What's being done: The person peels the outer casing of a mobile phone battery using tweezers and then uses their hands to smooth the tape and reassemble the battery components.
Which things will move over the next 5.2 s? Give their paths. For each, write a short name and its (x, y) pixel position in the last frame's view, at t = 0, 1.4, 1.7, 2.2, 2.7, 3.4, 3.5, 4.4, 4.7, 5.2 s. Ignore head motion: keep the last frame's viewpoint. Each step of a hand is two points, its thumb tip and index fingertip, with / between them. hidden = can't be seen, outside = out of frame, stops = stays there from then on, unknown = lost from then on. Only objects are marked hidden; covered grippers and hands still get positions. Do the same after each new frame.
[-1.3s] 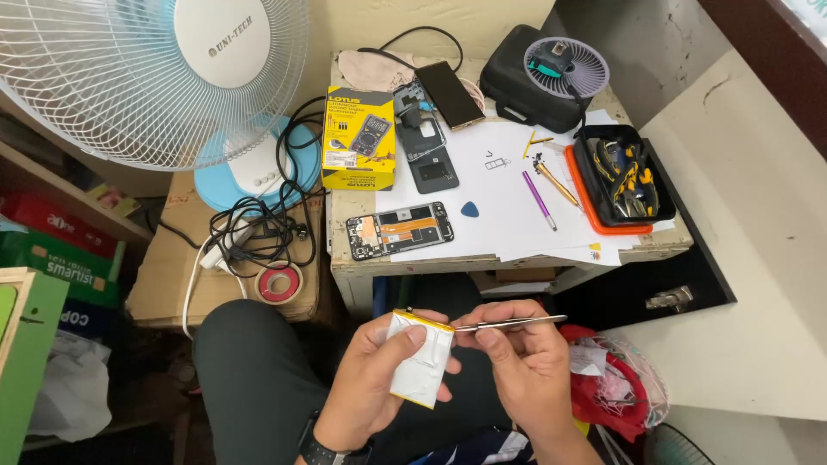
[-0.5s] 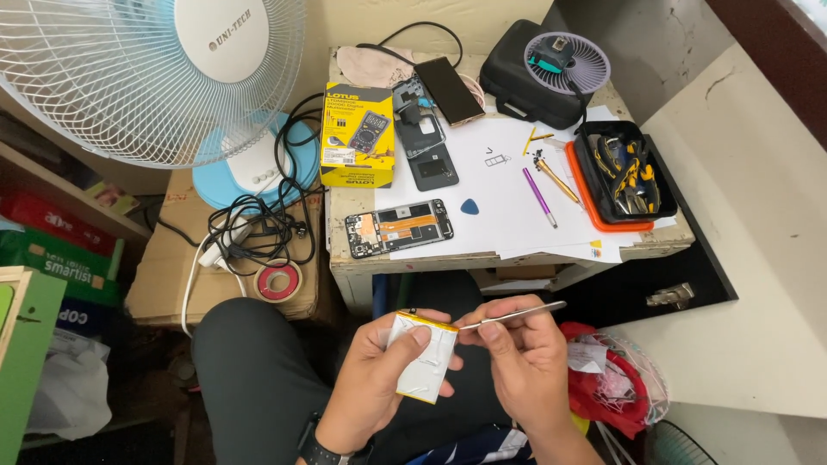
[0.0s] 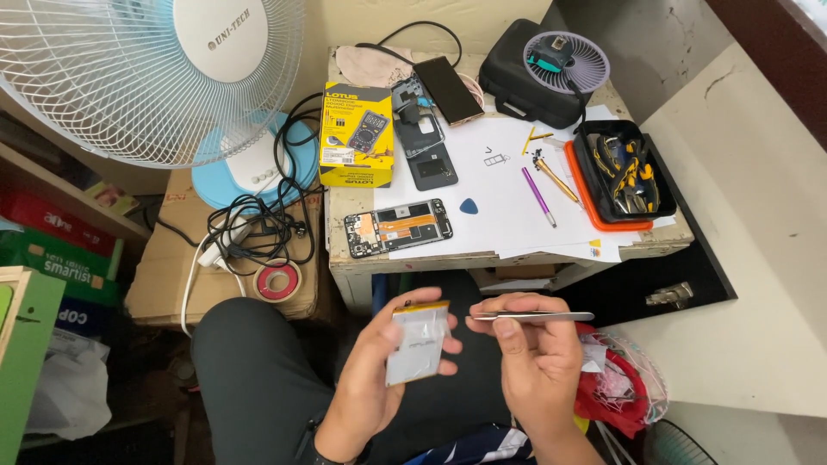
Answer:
silver phone battery with yellow tape: (416, 344) (442, 352) (444, 356) (447, 364) (447, 357) (436, 364) (438, 363) (455, 357) stops
metal tweezers: (532, 315) (512, 318) (509, 323) (518, 315) (526, 299) (519, 202) (520, 209) stops
purple craft knife: (538, 195) (538, 195) (538, 195) (538, 195) (538, 195) (538, 195) (542, 189) (535, 369) (494, 374) (501, 379)
left hand: (400, 327)/(439, 295) (475, 371)/(450, 309) (472, 372)/(451, 309) (482, 396)/(465, 321) (481, 383)/(461, 320) (435, 317)/(445, 323) (433, 316)/(444, 325) (450, 333)/(458, 327) (459, 340)/(464, 328) (462, 343)/(467, 328)
right hand: (504, 318)/(509, 308) (480, 323)/(485, 310) (478, 326)/(484, 314) (489, 322)/(494, 312) (499, 311)/(497, 299) (522, 212)/(528, 209) (539, 207)/(540, 201) (489, 362)/(498, 349) (467, 349)/(473, 349) (472, 354)/(478, 356)

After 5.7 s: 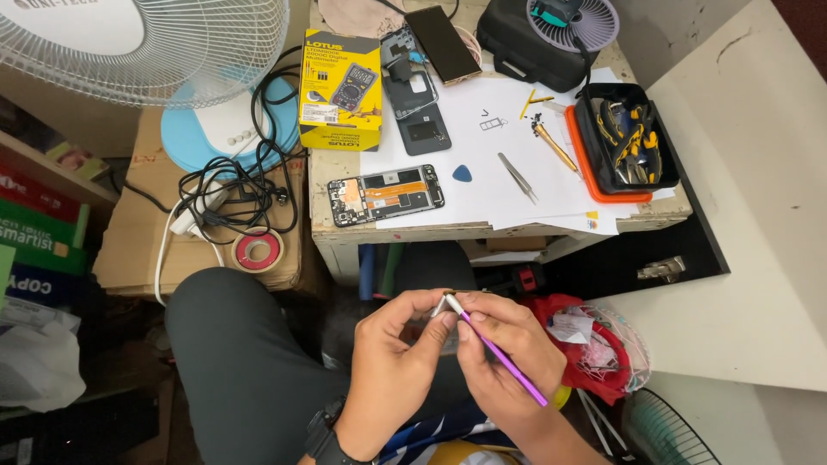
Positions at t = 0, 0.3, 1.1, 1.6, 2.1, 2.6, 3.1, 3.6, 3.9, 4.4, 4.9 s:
silver phone battery with yellow tape: (447, 336) (446, 336) (445, 334) (447, 333) (445, 342) (446, 345) (441, 367) (441, 373) (439, 372) (443, 356) (444, 349)
metal tweezers: (518, 177) (518, 177) (518, 177) (518, 177) (523, 174) (523, 165) (505, 275) (503, 286) (504, 287) (507, 291) (516, 295)
purple craft knife: (498, 351) (497, 347) (495, 341) (566, 146) (538, 164) stops
left hand: (451, 315)/(454, 298) (451, 316)/(456, 297) (449, 312)/(454, 293) (437, 311)/(439, 294) (441, 315)/(441, 298) (446, 316)/(454, 310) (451, 324)/(460, 323) (454, 331)/(460, 334) stops
right hand: (461, 327)/(468, 322) (463, 324)/(471, 317) (461, 320)/(467, 315) (566, 176)/(568, 160) (538, 180)/(535, 181) (523, 194)/(529, 164) (484, 293)/(479, 282) (479, 303)/(474, 292) (478, 302)/(476, 294) (481, 303)/(481, 298) (486, 304)/(487, 301)

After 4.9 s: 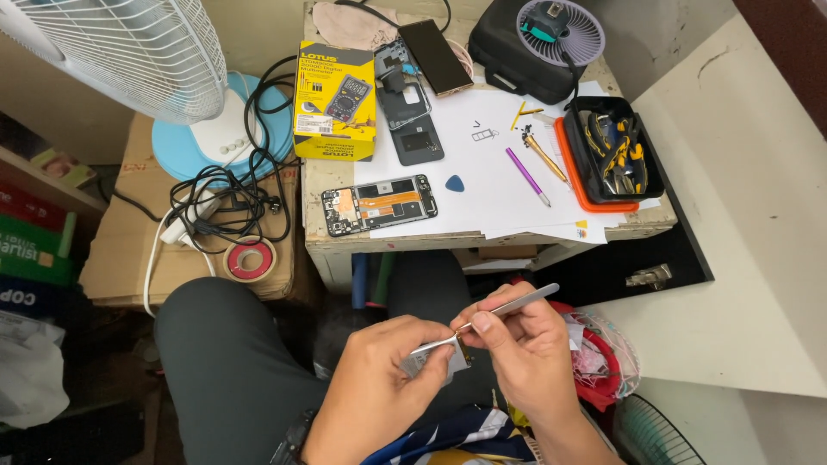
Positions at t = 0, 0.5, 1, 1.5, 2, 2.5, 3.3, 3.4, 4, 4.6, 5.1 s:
silver phone battery with yellow tape: (437, 360) (439, 357) (431, 350) (433, 352) (435, 353) (435, 354) (439, 353) (439, 354) (442, 357) (437, 315) (421, 309)
metal tweezers: (508, 307) (519, 308) (520, 318) (521, 318) (524, 321) (529, 329) (537, 340) (535, 341) (530, 342) (562, 306) (507, 308)
left hand: (447, 348)/(459, 346) (454, 351)/(460, 346) (448, 345)/(454, 332) (451, 346)/(457, 335) (454, 346)/(460, 337) (454, 345)/(460, 336) (453, 345)/(456, 335) (452, 344)/(455, 337) (448, 337)/(451, 330) (425, 320)/(428, 307) (395, 291)/(404, 281)
right hand: (478, 315)/(479, 312) (492, 315)/(494, 311) (493, 325)/(494, 317) (489, 323)/(488, 319) (490, 326)/(491, 323) (488, 328)/(491, 328) (496, 331)/(505, 330) (499, 332)/(508, 332) (493, 332)/(505, 330) (539, 305)/(535, 300) (474, 314)/(475, 300)

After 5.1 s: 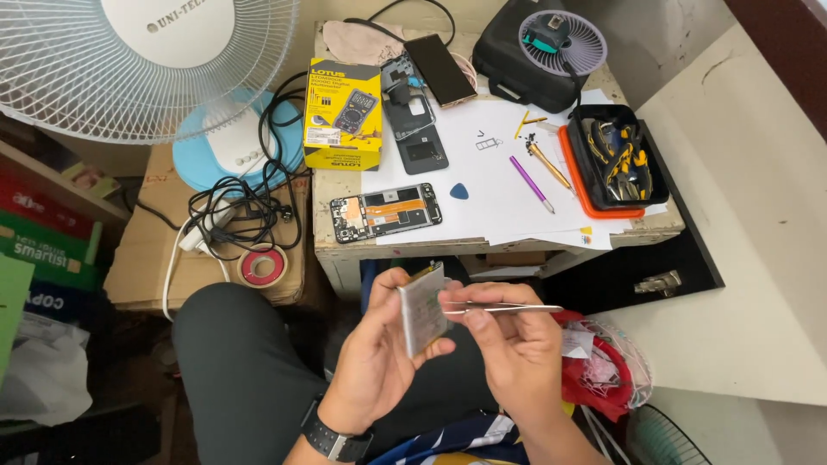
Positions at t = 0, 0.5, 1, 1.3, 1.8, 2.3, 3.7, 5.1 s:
silver phone battery with yellow tape: (423, 310) (424, 322) (423, 333) (425, 333) stops
metal tweezers: (504, 307) (516, 295) (511, 302) (512, 302) (517, 305) (509, 333) (510, 338) (518, 323)
left hand: (397, 293)/(407, 283) (439, 314)/(429, 299) (441, 322)/(431, 305) (442, 326)/(431, 308) (441, 322)/(433, 302) (436, 316)/(428, 297) (435, 315)/(426, 295) (440, 318)/(432, 300)
right hand: (472, 313)/(473, 301) (486, 298)/(488, 285) (481, 307)/(482, 298) (481, 308)/(483, 299) (486, 311)/(484, 304) (470, 322)/(474, 311) (474, 326)/(478, 316) (477, 317)/(486, 305)

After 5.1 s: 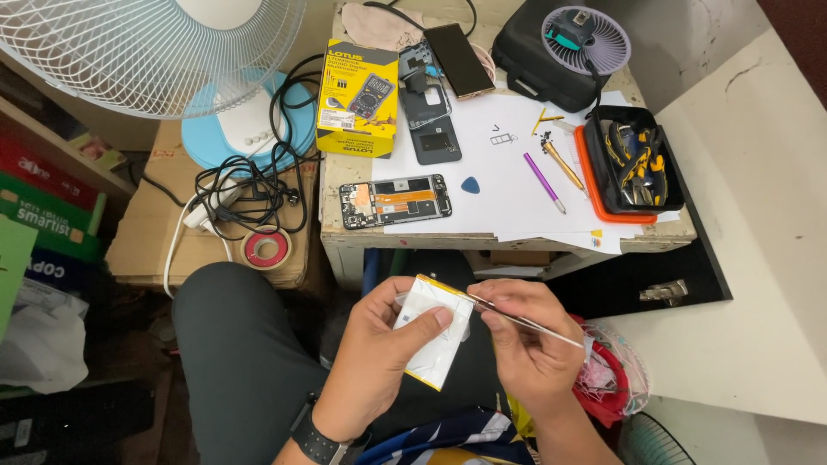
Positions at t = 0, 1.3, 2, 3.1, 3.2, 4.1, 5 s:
metal tweezers: (527, 322) (514, 331) (508, 339) (501, 324) (500, 324) (515, 291) (488, 331)
right hand: (485, 312)/(496, 301) (472, 317)/(481, 306) (471, 317)/(474, 311) (465, 313)/(472, 302) (463, 311)/(470, 302) (487, 286)/(486, 279) (454, 316)/(459, 304)

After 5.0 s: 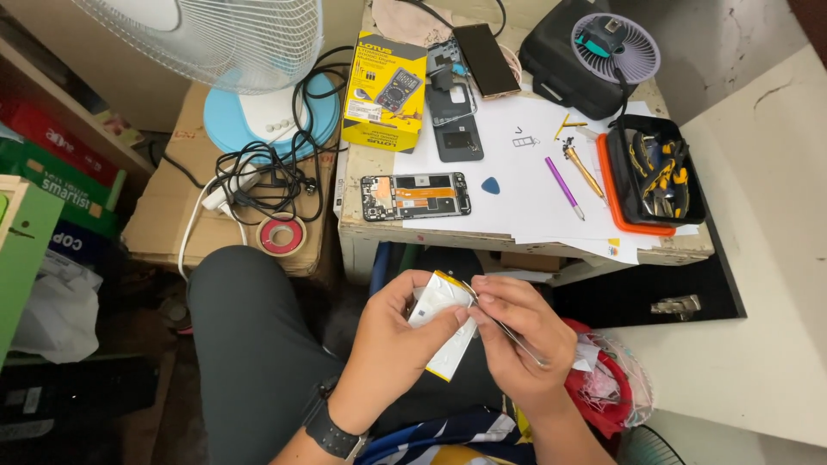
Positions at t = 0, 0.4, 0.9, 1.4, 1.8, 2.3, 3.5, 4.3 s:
metal tweezers: (508, 331) (509, 318) (514, 312) (505, 327) (499, 343) (491, 344) (506, 316) (514, 306)
left hand: (464, 311)/(455, 297) (465, 312)/(456, 298) (464, 311)/(460, 291) (446, 298)/(455, 311) (448, 294)/(457, 307) (441, 291)/(454, 310) (450, 295)/(461, 310) (444, 299)/(455, 303)
right hand: (473, 313)/(480, 302) (476, 309)/(484, 296) (480, 303)/(492, 293) (472, 317)/(486, 305) (466, 322)/(474, 312) (457, 318)/(461, 313) (474, 305)/(486, 298) (479, 301)/(490, 290)

